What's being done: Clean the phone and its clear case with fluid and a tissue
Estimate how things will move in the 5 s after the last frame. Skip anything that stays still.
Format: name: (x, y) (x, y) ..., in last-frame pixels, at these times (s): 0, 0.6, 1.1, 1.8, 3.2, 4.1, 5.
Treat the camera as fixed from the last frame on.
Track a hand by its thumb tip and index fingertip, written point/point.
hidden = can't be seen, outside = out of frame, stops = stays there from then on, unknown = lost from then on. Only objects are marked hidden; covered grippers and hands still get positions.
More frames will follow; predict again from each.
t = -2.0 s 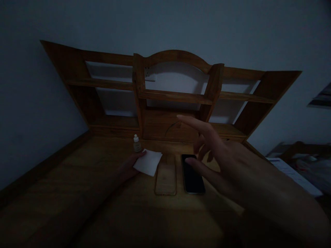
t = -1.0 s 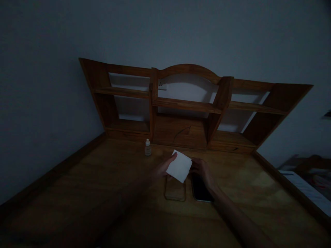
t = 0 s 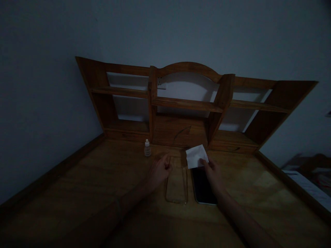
white tissue: (197, 156) (191, 158) (187, 155) (187, 158) (187, 159) (188, 162) (191, 161)
clear phone case: (176, 180) (178, 180) (179, 179) (179, 180) (179, 180) (175, 182) (178, 187)
left hand: (170, 166)/(171, 154) (180, 166)/(182, 159) (173, 158)/(180, 157) (178, 161)/(184, 159) (179, 164)/(185, 161) (175, 162)/(187, 162) (180, 166)/(190, 169)
right hand: (202, 159)/(199, 157) (194, 166)/(189, 156) (193, 166)/(189, 155) (191, 168)/(185, 159) (192, 170)/(186, 158) (192, 170)/(186, 158) (196, 166)/(192, 158)

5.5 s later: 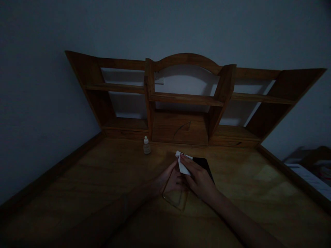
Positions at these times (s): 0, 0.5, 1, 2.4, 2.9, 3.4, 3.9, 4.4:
white tissue: (183, 164) (181, 163) (180, 164) (174, 178) (172, 190) (170, 195) (175, 200) (179, 197)
clear phone case: (178, 184) (178, 183) (178, 183) (177, 174) stops
left hand: (179, 160)/(188, 172) (179, 159)/(192, 168) (177, 157)/(192, 168) (168, 155)/(178, 156) (170, 154)/(183, 156) (171, 154)/(187, 157) stops
right hand: (188, 174)/(180, 158) (184, 175)/(178, 159) (184, 174)/(177, 159) (180, 186)/(169, 180) (178, 191)/(169, 189) (179, 192)/(172, 196) (180, 198)/(176, 198) (183, 193)/(177, 191)

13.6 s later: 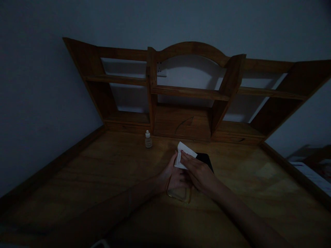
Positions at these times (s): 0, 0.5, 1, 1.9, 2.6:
white tissue: (184, 156) (179, 167) (178, 172) (181, 161) (182, 166)
left hand: (175, 153)/(193, 168) (176, 155)/(188, 160) unknown
right hand: (189, 170)/(178, 158) (184, 178)/(171, 171) (186, 179)/(174, 177) (188, 171)/(179, 153) (186, 175)/(175, 161)

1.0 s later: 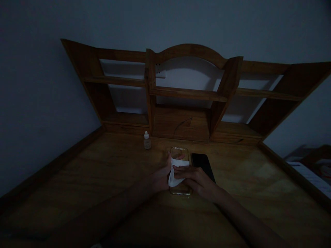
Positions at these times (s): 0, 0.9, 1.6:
white tissue: (177, 173) (180, 162) (181, 167)
right hand: (185, 180)/(173, 178) (187, 172)/(177, 154) (185, 176)/(173, 162)

